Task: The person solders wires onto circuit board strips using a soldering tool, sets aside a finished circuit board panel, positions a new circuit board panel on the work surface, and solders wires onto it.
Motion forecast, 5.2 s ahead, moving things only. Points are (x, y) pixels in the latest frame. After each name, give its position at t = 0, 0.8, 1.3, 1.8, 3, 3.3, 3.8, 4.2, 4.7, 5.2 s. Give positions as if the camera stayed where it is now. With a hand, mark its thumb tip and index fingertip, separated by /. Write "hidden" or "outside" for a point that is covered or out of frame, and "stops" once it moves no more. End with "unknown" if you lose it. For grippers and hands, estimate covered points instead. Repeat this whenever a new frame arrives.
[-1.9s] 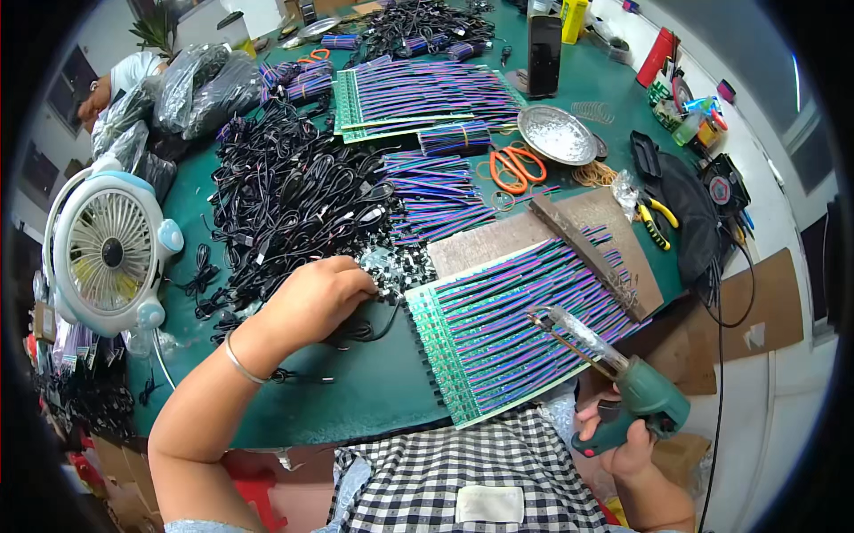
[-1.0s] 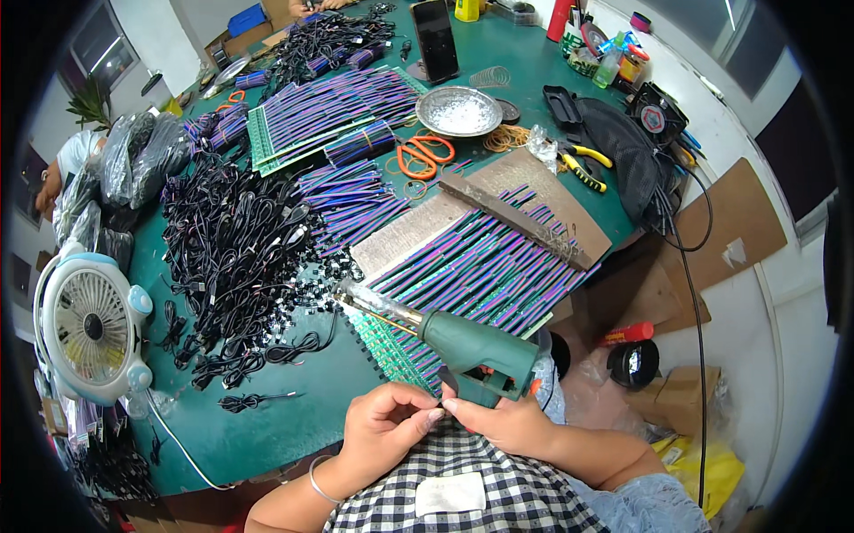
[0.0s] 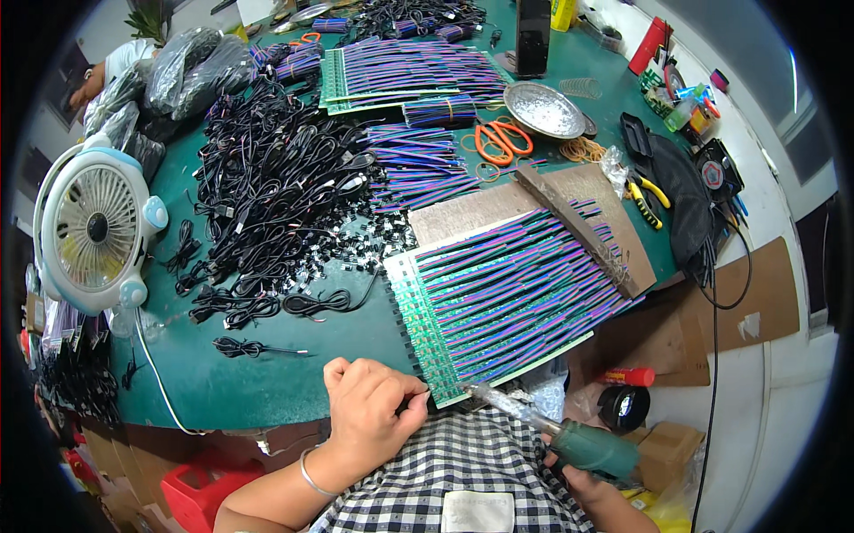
right hand: (555, 469)/(561, 437) (537, 463)/(542, 441) (536, 464)/(541, 442) (543, 467)/(547, 444) (559, 455)/(556, 429) (545, 458)/(548, 438) (542, 471)/(546, 453) (547, 464)/(549, 448) (542, 471)/(543, 453) (546, 472)/(546, 453)

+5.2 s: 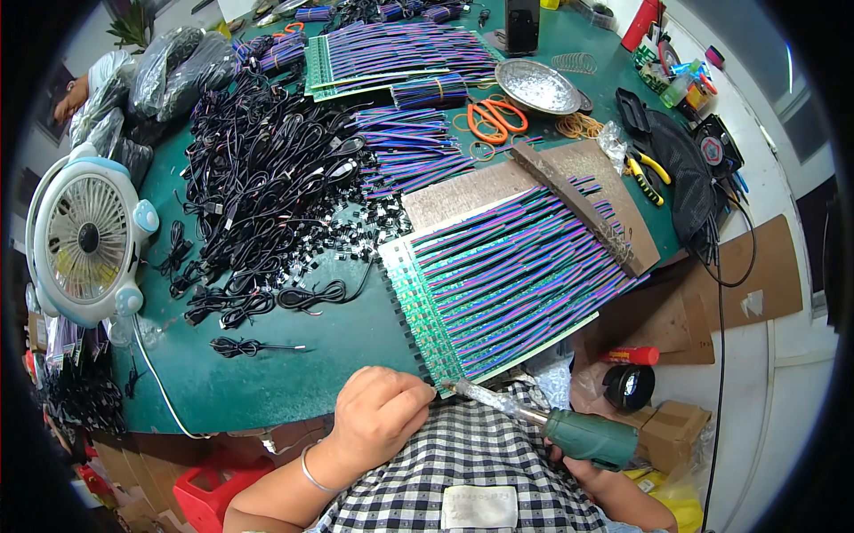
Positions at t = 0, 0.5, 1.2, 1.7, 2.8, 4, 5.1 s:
green soldering gun: (574, 433) (571, 433) (580, 437) (580, 435) (597, 249) (546, 235) (479, 231)
small black electronic component: hidden hidden hidden hidden hidden (423, 297) (440, 310)
left hand: (421, 402)/(428, 393) (419, 404)/(429, 394) (425, 403)/(430, 393) (424, 405)/(431, 393) (433, 401)/(437, 390) (415, 312)/(408, 299) (430, 314)/(425, 302)
right hand: (555, 459)/(555, 439) (552, 461)/(551, 442) (556, 461)/(557, 445) (557, 463)/(559, 444) (606, 290)/(568, 258) (522, 294)/(501, 283) (449, 313)/(446, 298)

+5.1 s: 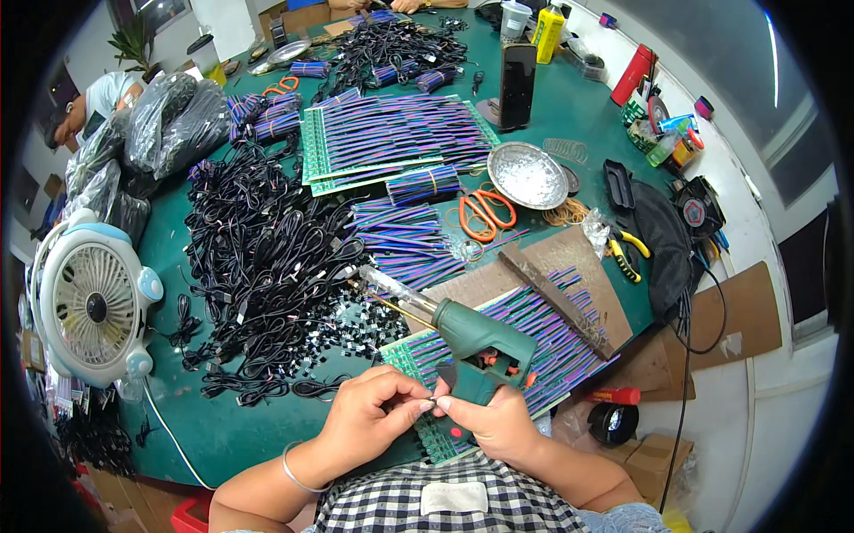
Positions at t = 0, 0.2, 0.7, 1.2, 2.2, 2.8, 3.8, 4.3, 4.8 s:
green soldering gun: (467, 333) (467, 332) (463, 329) (559, 404) (520, 417) (535, 415) (677, 272) (614, 350) (534, 423)
left hand: (426, 404)/(421, 395) (426, 406)/(423, 398) (410, 418)/(427, 406) (379, 370)/(389, 358) (380, 369)/(390, 357) (379, 370)/(390, 357) (377, 367)/(387, 356) (382, 369)/(393, 357) (381, 375)/(393, 361)
right hand: (441, 403)/(439, 389) (438, 403)/(437, 390) (441, 400)/(439, 381) (541, 437)/(537, 395) (510, 443)/(507, 428) (519, 444)/(513, 421) (647, 308)/(653, 273) (580, 387)/(583, 350) (516, 456)/(514, 428)

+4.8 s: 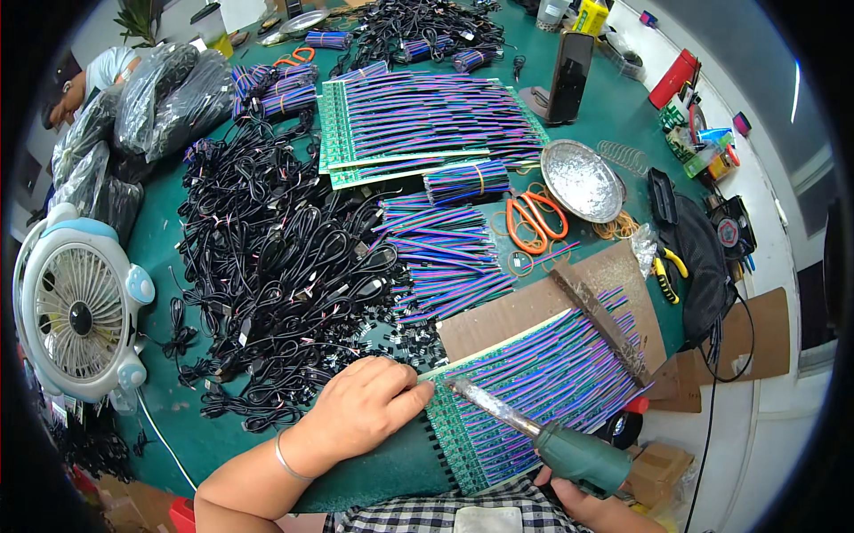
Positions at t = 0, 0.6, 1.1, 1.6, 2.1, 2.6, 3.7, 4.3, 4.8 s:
green soldering gun: (567, 450) (559, 448) (578, 445) (596, 435) (588, 433) (572, 442) (551, 450) (572, 439) (573, 433)
right hand: (546, 483)/(547, 456) (543, 478)/(542, 456) (552, 474)/(552, 442) (572, 465)/(572, 429) (567, 467)/(572, 427) (556, 473)/(560, 432) (539, 479)/(537, 454) (555, 472)/(555, 437) (558, 468)/(559, 428)

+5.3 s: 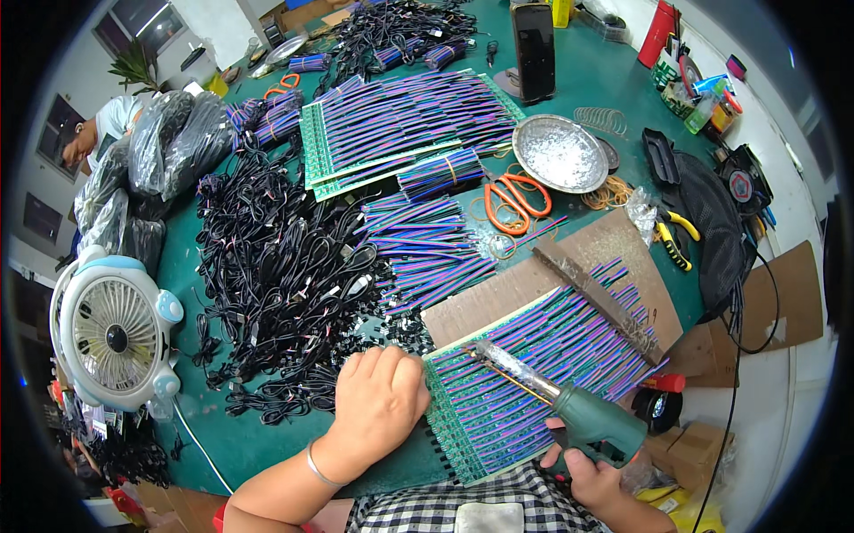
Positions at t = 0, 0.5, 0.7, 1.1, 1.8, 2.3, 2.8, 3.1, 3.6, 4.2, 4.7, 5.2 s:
green soldering gun: (587, 416) (583, 424) (580, 437) (561, 444) (568, 443) (563, 442) (592, 421) (597, 412) (587, 414) (578, 440) (562, 444) (555, 442)
left hand: (417, 380)/(414, 374) (403, 402)/(417, 385) (402, 403)/(421, 387) (400, 402)/(421, 387) (402, 400)/(422, 384) (402, 400)/(422, 384) (409, 400)/(421, 383) (345, 354)/(334, 345) (160, 310)/(163, 303) (409, 404)/(422, 391) stops
right hand: (565, 454)/(574, 409) (564, 458)/(572, 415) (563, 466)/(569, 426) (547, 472)/(548, 445) (545, 473)/(548, 443) (542, 474)/(541, 449) (571, 454)/(583, 410) (576, 448)/(589, 404) (564, 454)/(579, 403) (562, 471)/(566, 435) (546, 473)/(548, 449) (545, 472)/(545, 453)

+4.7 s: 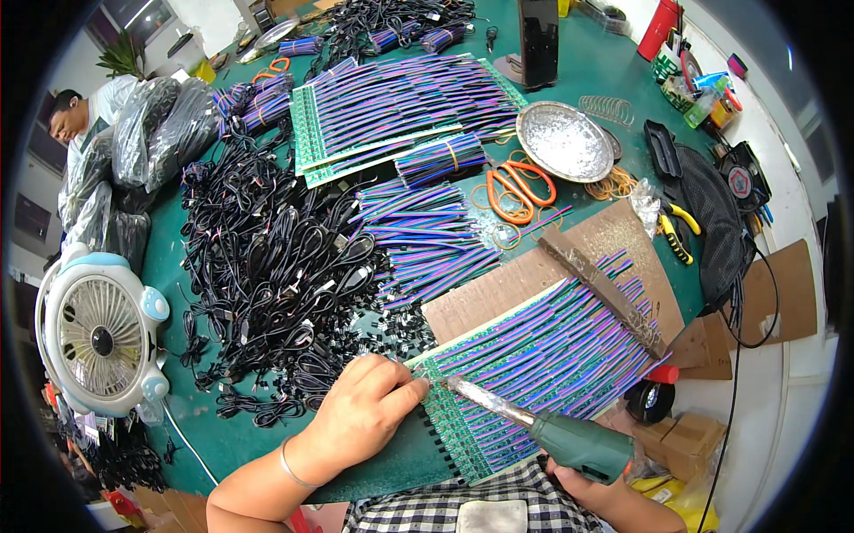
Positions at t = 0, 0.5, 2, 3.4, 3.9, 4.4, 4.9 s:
green soldering gun: (566, 438) (558, 437) (560, 441) (609, 411) (614, 400) (596, 424) (574, 439)
right hand: (551, 469)/(552, 444) (549, 467)/(548, 448) (545, 474)/(549, 448) (584, 446)/(576, 419) (597, 440)/(607, 393) (584, 456)/(597, 412) (561, 473)/(559, 435)

